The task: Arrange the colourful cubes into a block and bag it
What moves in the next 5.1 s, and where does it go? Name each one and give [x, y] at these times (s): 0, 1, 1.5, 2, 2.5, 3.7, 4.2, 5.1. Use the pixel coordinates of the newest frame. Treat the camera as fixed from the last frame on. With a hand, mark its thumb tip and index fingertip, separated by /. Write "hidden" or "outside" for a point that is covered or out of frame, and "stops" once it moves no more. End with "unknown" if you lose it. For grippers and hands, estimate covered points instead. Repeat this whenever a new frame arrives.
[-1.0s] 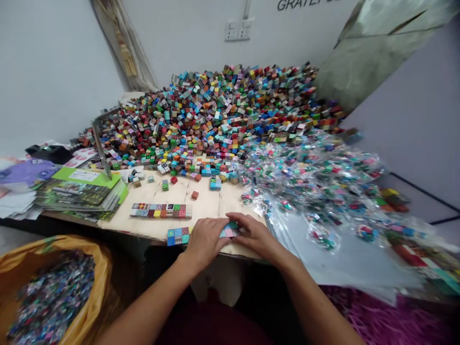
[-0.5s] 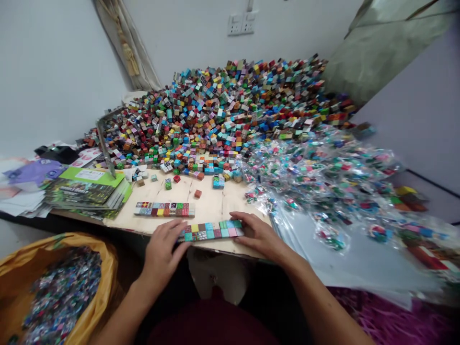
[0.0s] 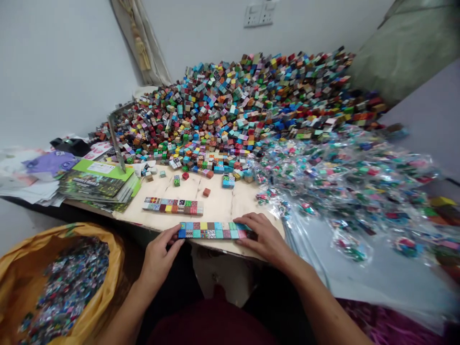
cube strip with blue and teal ends: [213, 231] [204, 231] [166, 203] [168, 204] [167, 205] [171, 203] stops
green patterned cube: [177, 180] [177, 180] [177, 180] [177, 180] [177, 180] [177, 180] [191, 182] [234, 227]
clump of blue cubes: [228, 180] [228, 180] [228, 180] [228, 180] [228, 180] [228, 181] [233, 192] [252, 231]
left hand: [181, 239]/[181, 225] [164, 236]/[167, 224] [133, 204]/[137, 196] [136, 206]/[140, 198] [136, 205]/[139, 199] [157, 185]/[160, 178] [189, 186]/[192, 179] [241, 240]/[238, 215]
right hand: [237, 237]/[233, 223] [240, 235]/[237, 221] [194, 210]/[198, 199] [196, 210]/[199, 199] [200, 214]/[200, 196] [226, 188]/[222, 177] [236, 200]/[226, 191] [255, 238]/[246, 221]

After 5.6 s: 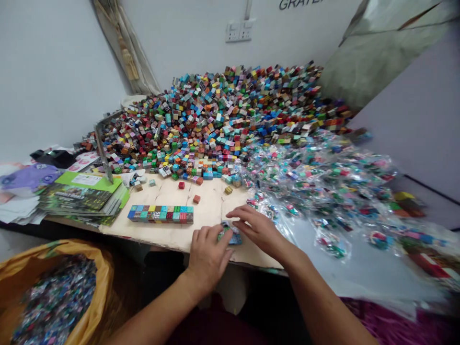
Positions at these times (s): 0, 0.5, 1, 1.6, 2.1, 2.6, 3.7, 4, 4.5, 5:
reddish-brown cube: [196, 199] [196, 199] [245, 230] hidden hidden hidden hidden hidden hidden hidden
olive-yellow cube: [229, 190] [229, 190] [229, 190] [229, 190] [229, 190] [229, 190] [229, 190] [231, 197] [238, 227] hidden
left hand: [230, 249]/[233, 230] [237, 259]/[238, 236] [235, 257]/[237, 237] [234, 245]/[236, 227] [236, 249]/[236, 232] [232, 245]/[232, 230] [231, 242]/[236, 231] [230, 244]/[235, 230] stops
right hand: [236, 223]/[228, 218] [203, 205]/[198, 193] [252, 236]/[237, 222] [245, 245]/[235, 229] [216, 194]/[211, 186] [200, 185]/[196, 180] [241, 207]/[235, 196] [234, 201]/[227, 197] [245, 236]/[232, 220] [241, 240]/[228, 226]

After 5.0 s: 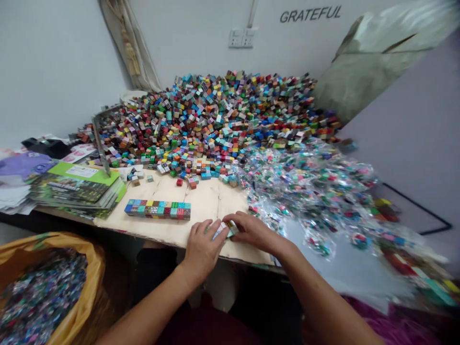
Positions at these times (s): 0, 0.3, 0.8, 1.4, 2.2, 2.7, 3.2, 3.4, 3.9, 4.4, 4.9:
cube strip with green and pink ends: [218, 231] [214, 233] [209, 235] [212, 232] [216, 230] [216, 229] [213, 235] [207, 237] stops
left hand: [224, 241]/[228, 230] [236, 242]/[235, 225] [228, 232]/[228, 226] [229, 235]/[230, 221] [229, 236]/[230, 223] [228, 236]/[233, 224] [234, 235]/[235, 221] [229, 242]/[231, 226] [232, 245]/[234, 226] [226, 239]/[230, 226] [227, 240]/[232, 228]
right hand: [236, 237]/[224, 224] [223, 195]/[219, 188] [186, 178]/[186, 175] [241, 214]/[240, 209] [242, 237]/[236, 224] [235, 214]/[230, 208] [244, 223]/[241, 217] [238, 235]/[233, 220] [240, 218]/[237, 207] [238, 233]/[233, 223] [241, 228]/[230, 216]

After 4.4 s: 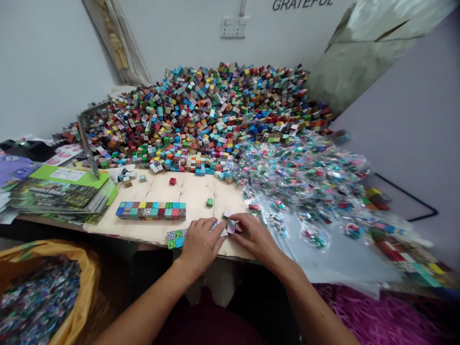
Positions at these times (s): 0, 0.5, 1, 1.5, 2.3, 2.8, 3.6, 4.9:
cube strip with green and pink ends: [201, 234] [203, 233] [202, 233] [203, 233] [203, 231] [204, 231] [205, 231] [167, 211]
left hand: [223, 237]/[226, 223] [224, 238]/[228, 226] [223, 238]/[228, 225] [223, 238]/[228, 225] [194, 245]/[198, 228] [167, 251]/[166, 234] [165, 253]/[166, 235] [114, 225]/[116, 211]
right hand: [234, 231]/[229, 221] [237, 225]/[226, 213] [238, 233]/[226, 217] [237, 233]/[225, 218] [234, 237]/[224, 215] [228, 234]/[221, 221] [198, 242]/[193, 227] [188, 217]/[189, 205]

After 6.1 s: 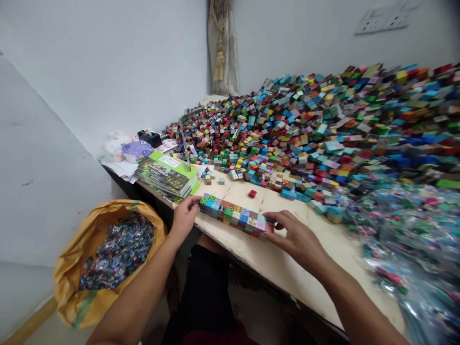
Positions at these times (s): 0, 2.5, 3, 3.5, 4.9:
green cube: [304, 234] [304, 234] [304, 234] [304, 234] [303, 250]
right hand: [264, 229]/[262, 217] [300, 183]/[296, 180] [321, 139]/[334, 135] [296, 178]/[293, 172] [340, 294]/[328, 267]

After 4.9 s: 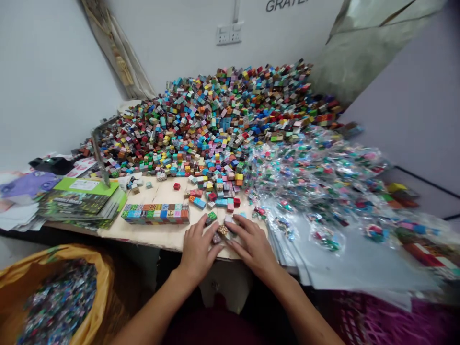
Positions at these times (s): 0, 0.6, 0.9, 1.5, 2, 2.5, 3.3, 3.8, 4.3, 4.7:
left hand: [217, 242]/[217, 223] [218, 245]/[218, 220] [218, 243]/[219, 221] [216, 236]/[220, 227] [228, 248]/[230, 231] [229, 247]/[232, 231] [230, 244]/[233, 226] [235, 248]/[236, 226] [229, 244]/[230, 227] [227, 243]/[229, 226]
right hand: [233, 237]/[225, 221] [230, 232]/[225, 226] [230, 234]/[223, 228] [235, 235]/[227, 222] [239, 239]/[235, 234] [240, 219]/[232, 216] [247, 244]/[236, 226] [240, 222]/[231, 210] [242, 231]/[235, 228] [245, 241]/[235, 231]

